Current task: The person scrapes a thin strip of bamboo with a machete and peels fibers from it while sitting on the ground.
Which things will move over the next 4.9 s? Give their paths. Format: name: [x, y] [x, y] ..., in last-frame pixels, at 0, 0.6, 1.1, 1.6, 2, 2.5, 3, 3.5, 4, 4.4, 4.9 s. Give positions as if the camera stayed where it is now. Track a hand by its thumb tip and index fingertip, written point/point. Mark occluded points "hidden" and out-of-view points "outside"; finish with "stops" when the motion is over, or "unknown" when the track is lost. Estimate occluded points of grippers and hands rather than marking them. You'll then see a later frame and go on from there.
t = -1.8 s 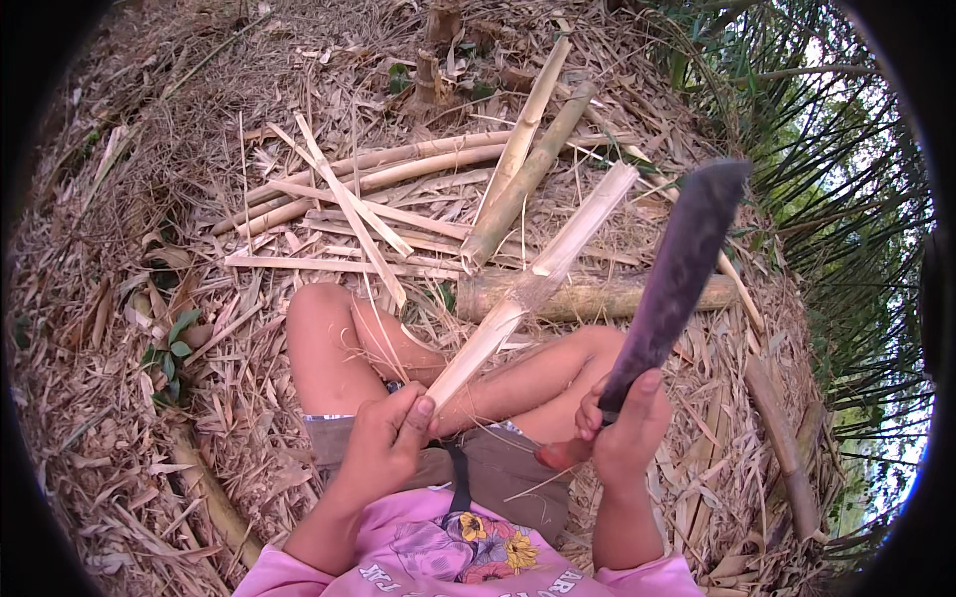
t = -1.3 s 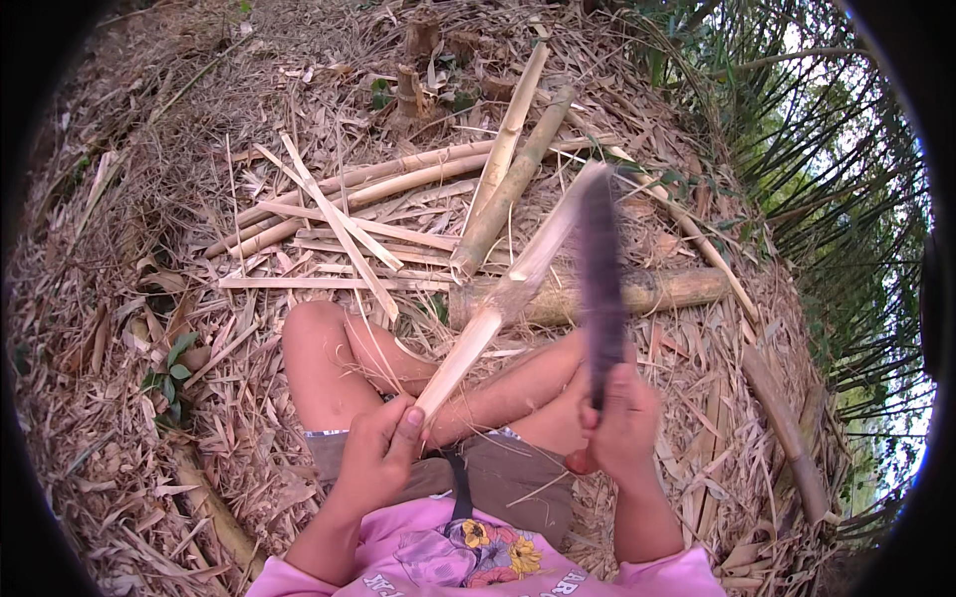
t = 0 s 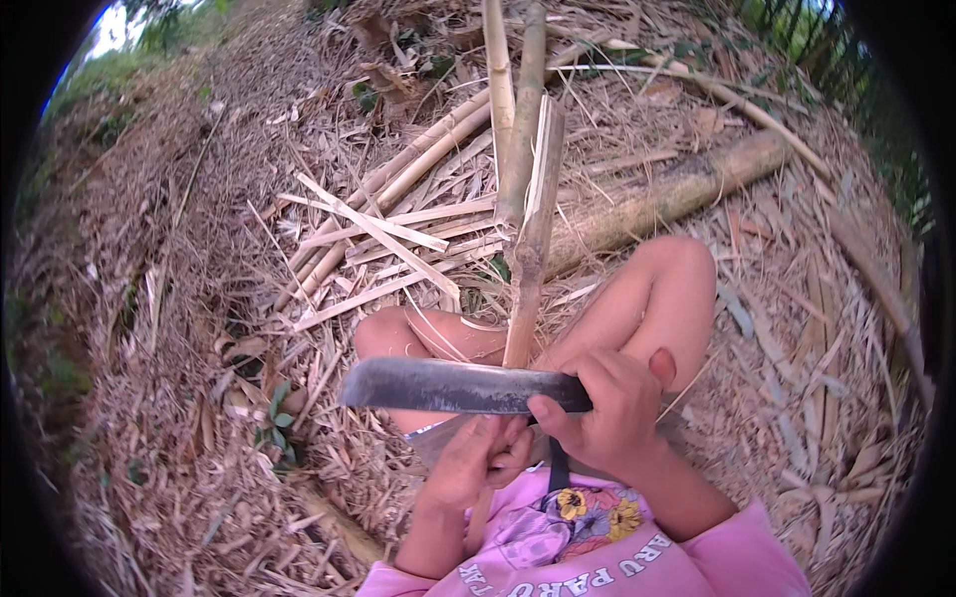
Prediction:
machete with dark blade and reddish handle: [481, 390] [461, 434] [454, 430] [456, 428] [460, 406] [458, 419] [461, 400] [472, 438] [489, 330] [569, 341] [462, 417]
split bamboo strip with a knot: [526, 298] [520, 293] [510, 311] [500, 306] [504, 291] [519, 292] [522, 288] [513, 303] [504, 298] [497, 301] [515, 294]
left hand: [487, 403]/[510, 442] [516, 420]/[525, 429] [514, 428]/[522, 456] [498, 428]/[509, 460] [497, 418]/[509, 450] [510, 415]/[519, 447] [519, 425]/[523, 457] [507, 429]/[515, 454] [490, 428]/[500, 461] [474, 407]/[502, 409] [472, 399]/[508, 417]
right hand: [533, 398]/[574, 383] [549, 384]/[562, 384] [544, 375]/[559, 375] [551, 367]/[569, 371] [560, 347]/[575, 353] [539, 363]/[559, 363] [560, 345]/[573, 347] [553, 367]/[567, 369] [558, 333]/[576, 336] [565, 343]/[569, 368] [497, 444]/[538, 397]

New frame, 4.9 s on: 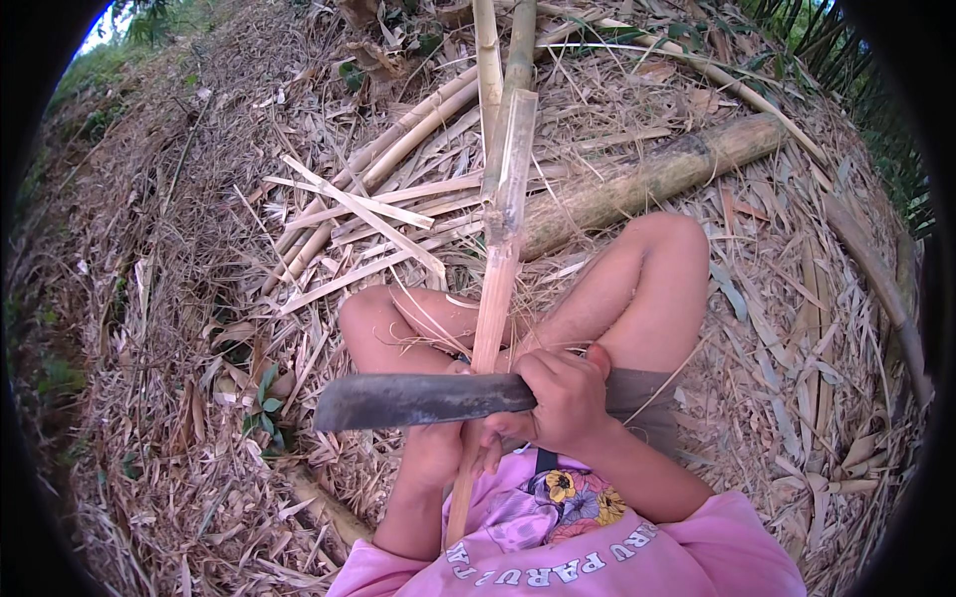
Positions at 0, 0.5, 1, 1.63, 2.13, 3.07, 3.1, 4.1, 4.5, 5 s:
machete with dark blade and reddish handle: [445, 397] [452, 417] [486, 363] [558, 111] [459, 366] [602, 249] [602, 268] [464, 378] [493, 289] [521, 185]
split bamboo strip with a knot: [500, 269] [505, 270] [513, 277] [472, 271] [481, 265] [448, 261] [446, 262] [487, 270] [519, 266] [520, 279]
left hand: [455, 378]/[493, 396] [465, 380]/[498, 402] [467, 388]/[495, 428] [443, 374]/[466, 405] [453, 355]/[483, 386] [434, 344]/[465, 377] [433, 344]/[466, 376] [467, 376]/[491, 393] [483, 387]/[504, 423] [479, 404]/[494, 439]
right hand: [481, 425]/[524, 376] [480, 427]/[541, 353] [513, 365]/[591, 305] [577, 135]/[608, 188] [492, 379]/[552, 335] [590, 306]/[585, 324] [582, 324]/[579, 333] [517, 396]/[562, 368] [548, 334]/[594, 308] [573, 246]/[615, 245]

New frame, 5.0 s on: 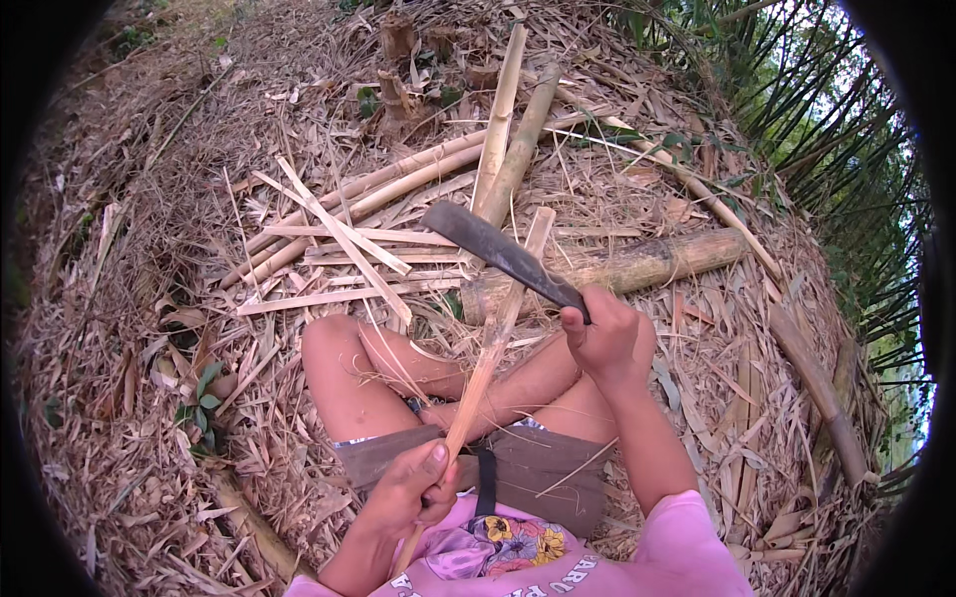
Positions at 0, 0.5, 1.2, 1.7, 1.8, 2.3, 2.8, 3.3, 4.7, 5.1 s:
machete with dark blade and reddish handle: [515, 263] [446, 373] [469, 302] [514, 260] [528, 240] [552, 288] [459, 343] [423, 386] [575, 293] [571, 288]
split bamboo strip with a knot: [496, 343] [496, 338] [477, 351] [442, 344] [437, 344] [463, 383] [447, 376] [470, 361] [474, 401] [462, 405]
left hand: [441, 446]/[449, 479] [440, 436]/[441, 479] [445, 454]/[445, 483] [412, 432]/[448, 450] [405, 429]/[439, 440] [429, 419]/[449, 425] [443, 386]/[465, 398] [461, 414]/[462, 416] [459, 404]/[490, 424] [441, 401]/[477, 414]
right hand: [550, 325]/[580, 330] [504, 386]/[552, 355] [527, 333]/[578, 324] [527, 283]/[540, 307] [533, 295]/[521, 329] [485, 369]/[488, 375] [493, 414]/[502, 378] [470, 414]/[531, 390] [602, 326]/[618, 331] [594, 326]/[615, 331]

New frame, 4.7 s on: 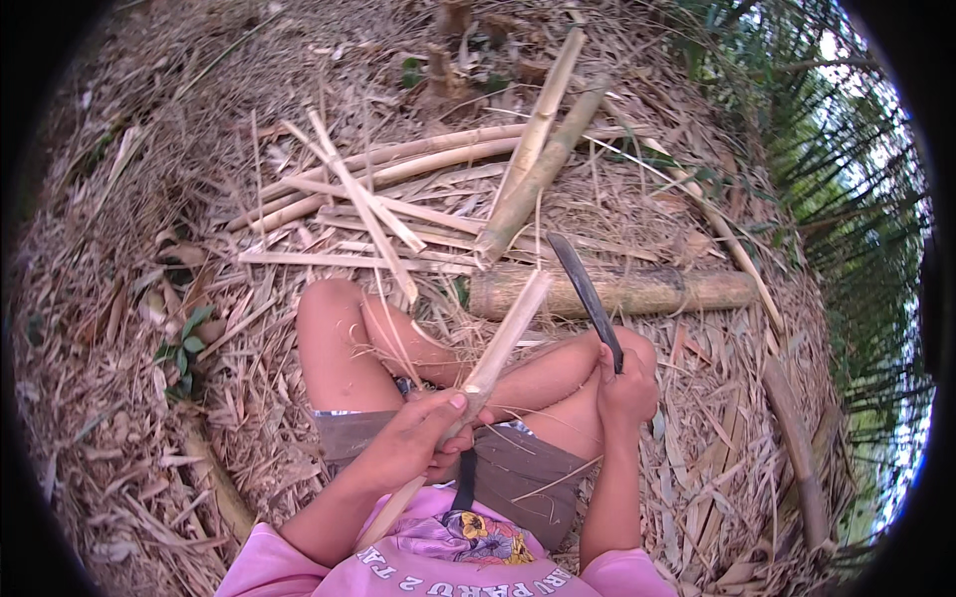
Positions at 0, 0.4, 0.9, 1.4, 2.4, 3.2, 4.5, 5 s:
machete with dark blade and reddish handle: [590, 301] [586, 296] [607, 290] [445, 404] [523, 294] [438, 405] [569, 282] [572, 287]
split bamboo strip with a knot: [475, 393] [461, 393] [464, 397] [486, 377] [472, 398] [488, 375] [476, 406] [469, 397]
left hand: [460, 393]/[486, 418] [440, 385]/[474, 405] [470, 405]/[477, 405] [472, 408]/[458, 441] [469, 413]/[483, 428] [464, 419]/[473, 440] [457, 416]/[490, 410] [445, 422]/[461, 448]
right hand: [611, 340]/[624, 348] [603, 338]/[621, 347] [617, 344]/[620, 355] [490, 447]/[536, 418] [561, 352]/[582, 361] [500, 399]/[557, 393] [511, 380]/[506, 387] [538, 386]/[515, 386]

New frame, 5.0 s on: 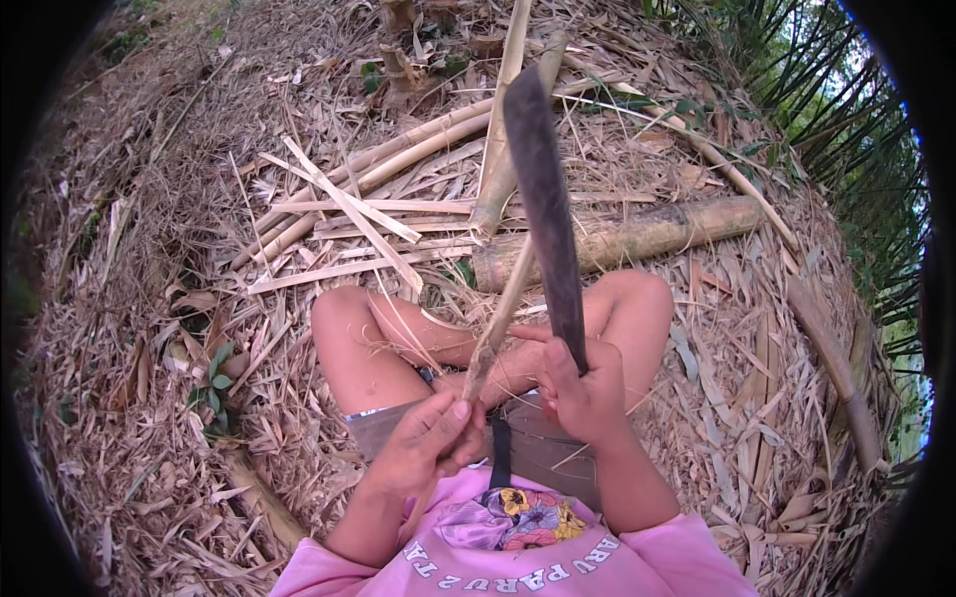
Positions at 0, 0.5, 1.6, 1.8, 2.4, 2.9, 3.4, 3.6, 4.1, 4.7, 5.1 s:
machete with dark blade and reddish handle: [554, 239] [489, 379] [471, 406] [468, 406] [601, 261] [538, 254] [522, 276] [476, 346] [483, 350] [511, 283] [494, 293]
split bamboo strip with a knot: [478, 370] [492, 406] [500, 374] [485, 373] [457, 392] [480, 382] [477, 388] [485, 394] [483, 396] [477, 388] [472, 386]
left hand: [458, 399]/[482, 422] [476, 401]/[499, 416] [471, 402]/[484, 431] [463, 402]/[476, 429] [446, 391]/[448, 432] [471, 396]/[467, 440] [477, 414]/[481, 427] [485, 420]/[487, 431] [485, 420]/[486, 417] [484, 415]/[468, 410] [474, 410]/[465, 404]
right hand: [540, 344]/[522, 351] [569, 400]/[563, 370] [538, 390]/[565, 367] [531, 383]/[554, 358] [602, 259]/[622, 270] [588, 320]/[566, 351] [575, 333]/[560, 366] [546, 381]/[553, 412] [544, 363]/[555, 414] [510, 398]/[514, 387] [495, 389]/[496, 392]

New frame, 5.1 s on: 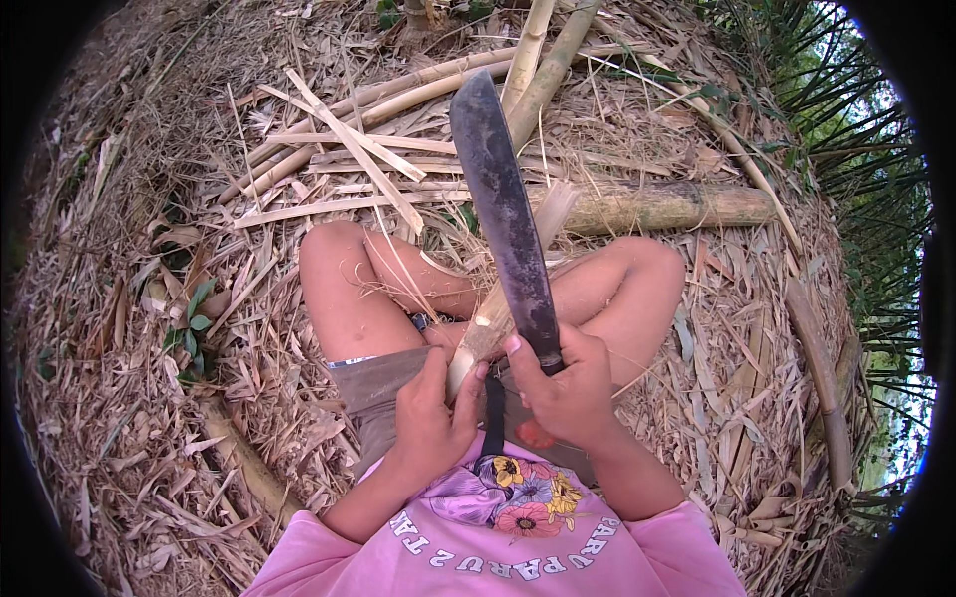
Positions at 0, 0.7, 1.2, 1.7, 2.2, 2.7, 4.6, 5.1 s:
machete with dark blade and reddish handle: [515, 239] [448, 283] [511, 221] [522, 218] [493, 277] [552, 204] [528, 252] [581, 219]
split bamboo strip with a knot: [478, 340] [480, 319] [494, 312] [485, 325] [484, 339] [485, 348] stops
left hand: [477, 367]/[467, 360] [463, 333]/[488, 378] [473, 331]/[516, 355] [465, 351]/[486, 381] [473, 367]/[477, 392] [477, 376]/[482, 382] [483, 371]/[486, 405] [475, 384]/[474, 417]
right hand: [506, 346]/[506, 350] [521, 347]/[532, 326] [570, 321]/[545, 320] [581, 307]/[568, 324] [573, 334]/[571, 356] [598, 313]/[591, 341] [594, 324]/[588, 346] [606, 323]/[591, 358]

